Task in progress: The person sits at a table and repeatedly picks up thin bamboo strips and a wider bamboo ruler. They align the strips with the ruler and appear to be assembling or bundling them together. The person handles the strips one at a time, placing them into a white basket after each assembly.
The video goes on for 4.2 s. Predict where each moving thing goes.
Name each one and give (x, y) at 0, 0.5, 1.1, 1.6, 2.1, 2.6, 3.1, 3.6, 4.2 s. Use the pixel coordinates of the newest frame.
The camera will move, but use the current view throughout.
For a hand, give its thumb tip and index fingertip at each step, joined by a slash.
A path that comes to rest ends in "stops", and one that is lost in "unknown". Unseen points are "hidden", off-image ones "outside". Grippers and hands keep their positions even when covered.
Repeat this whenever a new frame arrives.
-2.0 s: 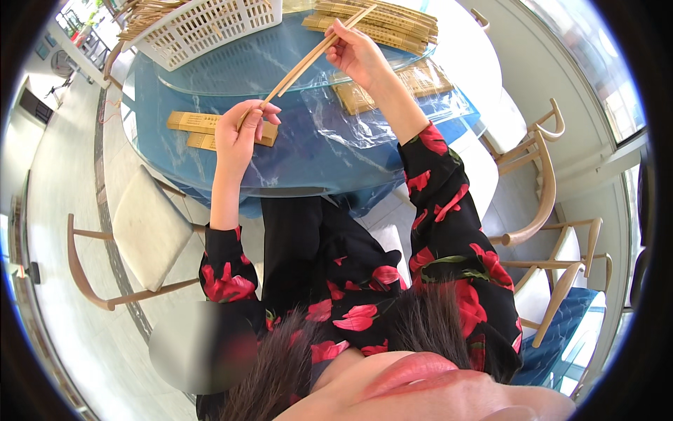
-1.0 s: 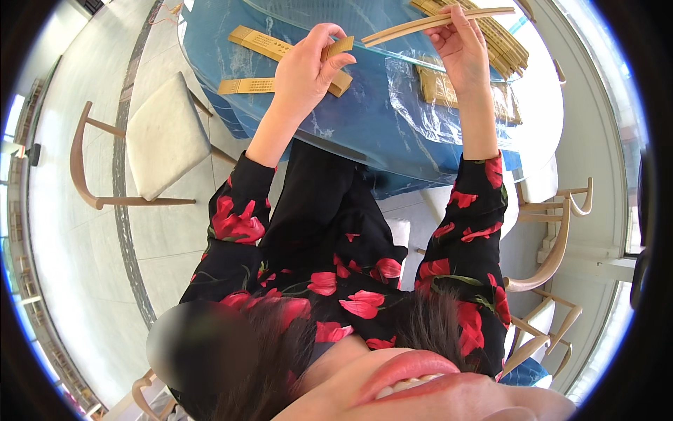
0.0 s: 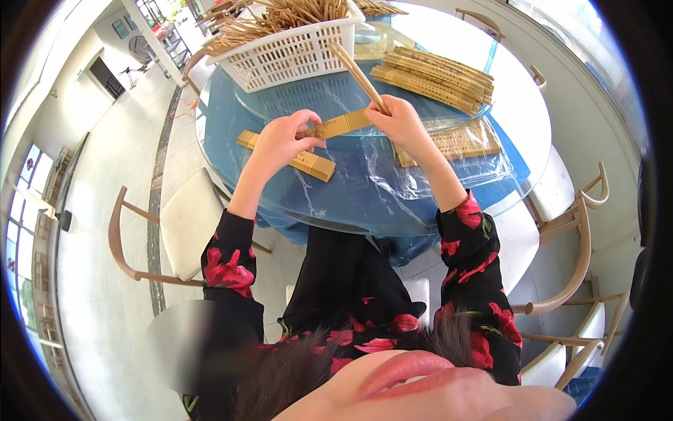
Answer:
pair of wooden chopsticks: (364, 82) (381, 115) (388, 112) (385, 114) (384, 114) (422, 86) (428, 76) (426, 77) (403, 118)
printed brown paper chopstick sleeve: (328, 128) (307, 133) (311, 131) (313, 133) (310, 133) (307, 134) (300, 133) (300, 134) (306, 132)
left hand: (319, 139)/(314, 121) (354, 125)/(362, 99) (367, 138)/(365, 118) (368, 141)/(369, 123) (363, 138)/(364, 123) (360, 128)/(356, 113) (352, 120)/(347, 108) (352, 121)/(346, 108) (359, 128)/(360, 112)
right hand: (366, 112)/(370, 117) (368, 119)/(375, 124) (375, 123)/(383, 125) (375, 126)/(379, 128) (372, 126)/(380, 130) (442, 67)/(430, 70) (430, 69)/(416, 75) (426, 71)/(413, 76) (373, 112)/(376, 119)

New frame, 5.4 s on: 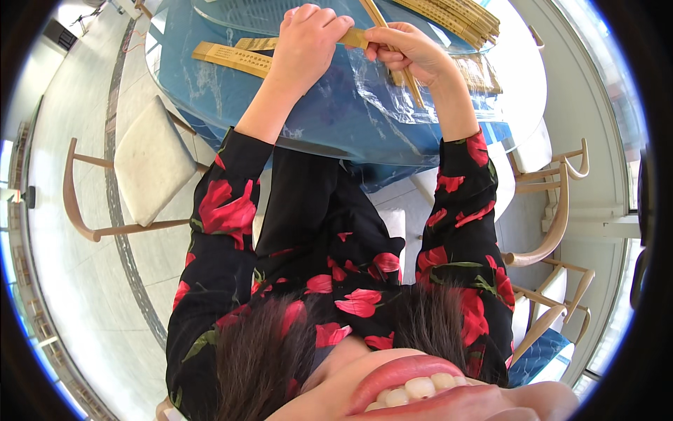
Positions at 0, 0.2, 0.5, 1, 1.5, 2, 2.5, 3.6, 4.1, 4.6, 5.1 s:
pair of wooden chopsticks: (391, 42) (392, 44) (377, 29) (392, 27) (382, 34) (404, 8) (447, 3) (425, 7) (409, 15) (417, 27) (373, 11)
printed brown paper chopstick sleeve: (300, 40) (301, 42) (286, 45) (292, 37) (292, 35) (279, 41) (274, 37) (277, 36) (262, 46) (277, 27) (263, 26)
left hand: (335, 35)/(352, 23) (340, 36)/(360, 23) (336, 39)/(350, 25) (365, 55)/(364, 37) (355, 51)/(357, 35) (345, 42)/(343, 23) (345, 31)/(341, 13) (342, 30)/(339, 11) (314, 28)/(318, 15) (333, 25)/(342, 11) (313, 18)/(320, 7)
right hand: (364, 35)/(362, 47) (364, 41)/(364, 51) (360, 38)/(359, 42) (374, 39)/(375, 42) (361, 42)/(368, 48) (390, 3)/(382, 19) outside outside/(393, 3) (387, 4)/(365, 13) (384, 10)/(366, 16) (475, 4)/outside

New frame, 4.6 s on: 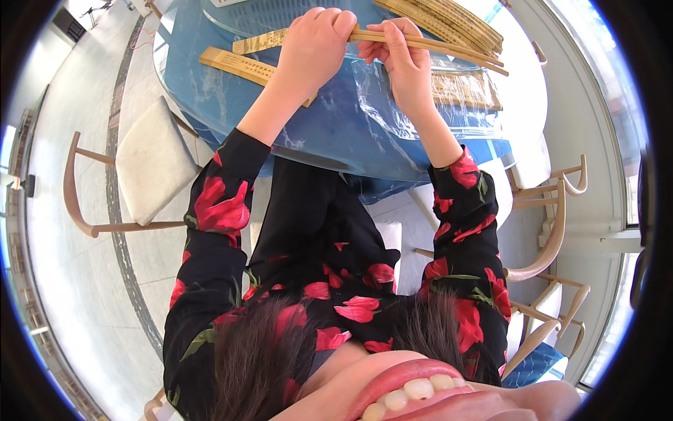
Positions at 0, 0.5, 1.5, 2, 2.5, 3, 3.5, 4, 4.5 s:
pair of wooden chopsticks: (421, 43) (378, 24) hidden hidden hidden hidden hidden hidden hidden
printed brown paper chopstick sleeve: (284, 37) (270, 35) (292, 42) (288, 33) outside (426, 5) hidden hidden hidden
left hand: (338, 37)/(348, 24) (319, 29)/(327, 18) (338, 46)/(349, 34) (350, 43)/(365, 27) (380, 74)/(402, 46) outside outside outside (287, 20)/(287, 10)
right hand: (389, 25)/(372, 30) (480, 21)/outside (357, 45)/(345, 32) (367, 32)/(339, 38) (415, 20)/(405, 4) (454, 31)/(452, 15) (445, 26)/(444, 14) (389, 20)/(384, 7) (332, 32)/(335, 19)

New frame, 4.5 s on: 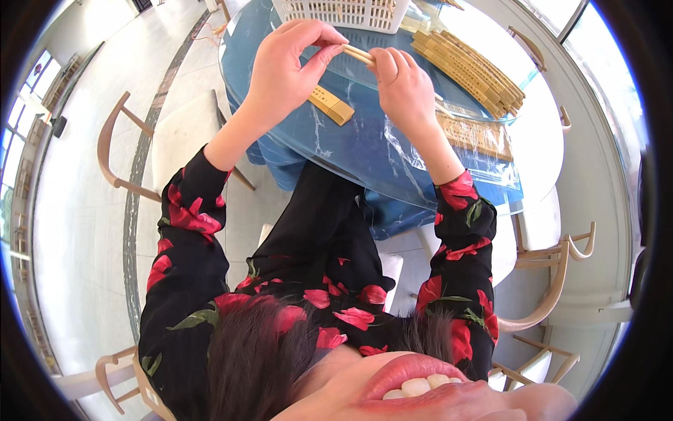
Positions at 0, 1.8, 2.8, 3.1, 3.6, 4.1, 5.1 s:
pair of wooden chopsticks: (370, 60) (425, 82) (420, 84) (414, 84) (415, 86) (426, 83) (445, 103)
printed brown paper chopstick sleeve: hidden (344, 71) (334, 72) (332, 76) (334, 78) (334, 77) (333, 83)
left hand: (336, 48)/(338, 41) (381, 65)/(380, 64) (391, 87)/(398, 76) (384, 92)/(390, 79) (388, 93)/(389, 81) (389, 88)/(392, 72) (392, 88)/(393, 76)
right hand: (370, 66)/(374, 56) (402, 80)/(402, 83) (396, 86)/(407, 91) (390, 89)/(402, 91) (387, 90)/(402, 94) (403, 78)/(413, 79) (413, 93)/(408, 83)

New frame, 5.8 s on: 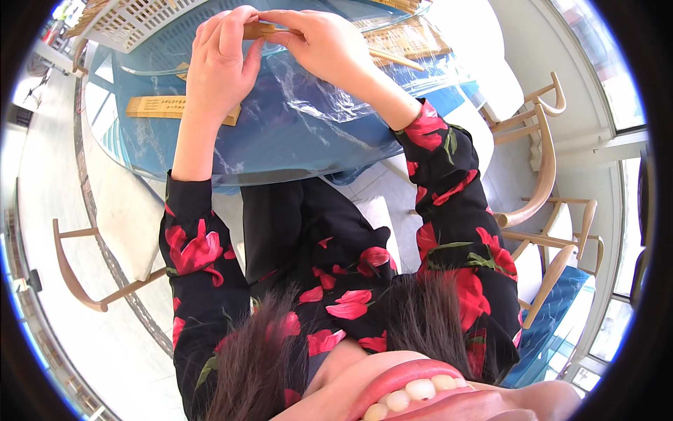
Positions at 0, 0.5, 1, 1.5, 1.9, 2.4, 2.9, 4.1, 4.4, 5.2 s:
pair of wooden chopsticks: (342, 44) (353, 37) (317, 10) (216, 52) (245, 53) (228, 56) (233, 26) hidden hidden hidden
printed brown paper chopstick sleeve: (216, 47) (218, 13) outside (112, 54) (156, 11) (166, 47) hidden (221, 14) (210, 21) (179, 57)
left hand: (248, 34)/(261, 8) (223, 29)/(225, 24) outside (120, 43)/(140, 28) (196, 23)/(219, 21) (176, 37)/(191, 32) (188, 39)/(199, 24) (255, 47)/(256, 41) (170, 26)/(199, 5) (144, 45)/(162, 33)
right hand: (273, 35)/(264, 17) (291, 14)/(285, 4) (293, 12)/(303, 2) (273, 63)/(282, 78) (261, 62)/(259, 80) (258, 66)/(258, 86) (269, 40)/(265, 60) (271, 38)/(265, 59) (269, 47)/(269, 69) (245, 97)/(247, 101)

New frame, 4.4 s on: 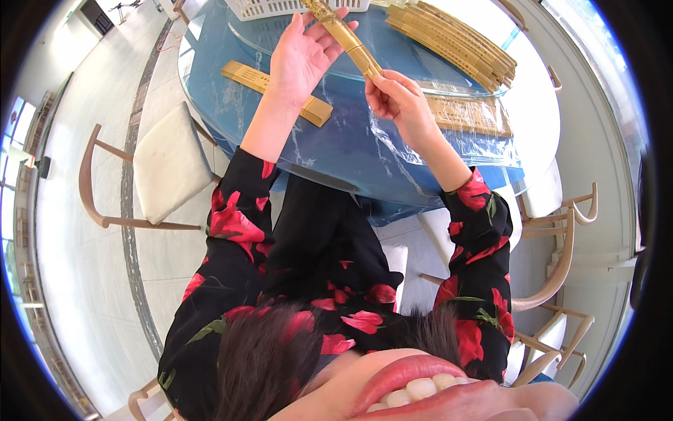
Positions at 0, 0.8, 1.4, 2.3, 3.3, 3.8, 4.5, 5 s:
printed brown paper chopstick sleeve: (339, 31) (298, 46) (326, 28) (439, 24) hidden hidden hidden hidden
pair of wooden chopsticks: hidden hidden hidden hidden hidden hidden (370, 65) (399, 74)
left hand: (304, 17)/(333, 13) (268, 20)/(291, 19) (358, 38)/(375, 29) (353, 57)/(352, 53) outside outside (290, 66)/(298, 75) (299, 97)/(305, 89)
right hand: (376, 76)/(369, 94) (339, 107)/(338, 111) (386, 66)/(383, 52) (432, 43)/(427, 24) (403, 53)/(394, 42) (392, 47)/(381, 28) (348, 74)/(342, 60) (360, 69)/(375, 70)

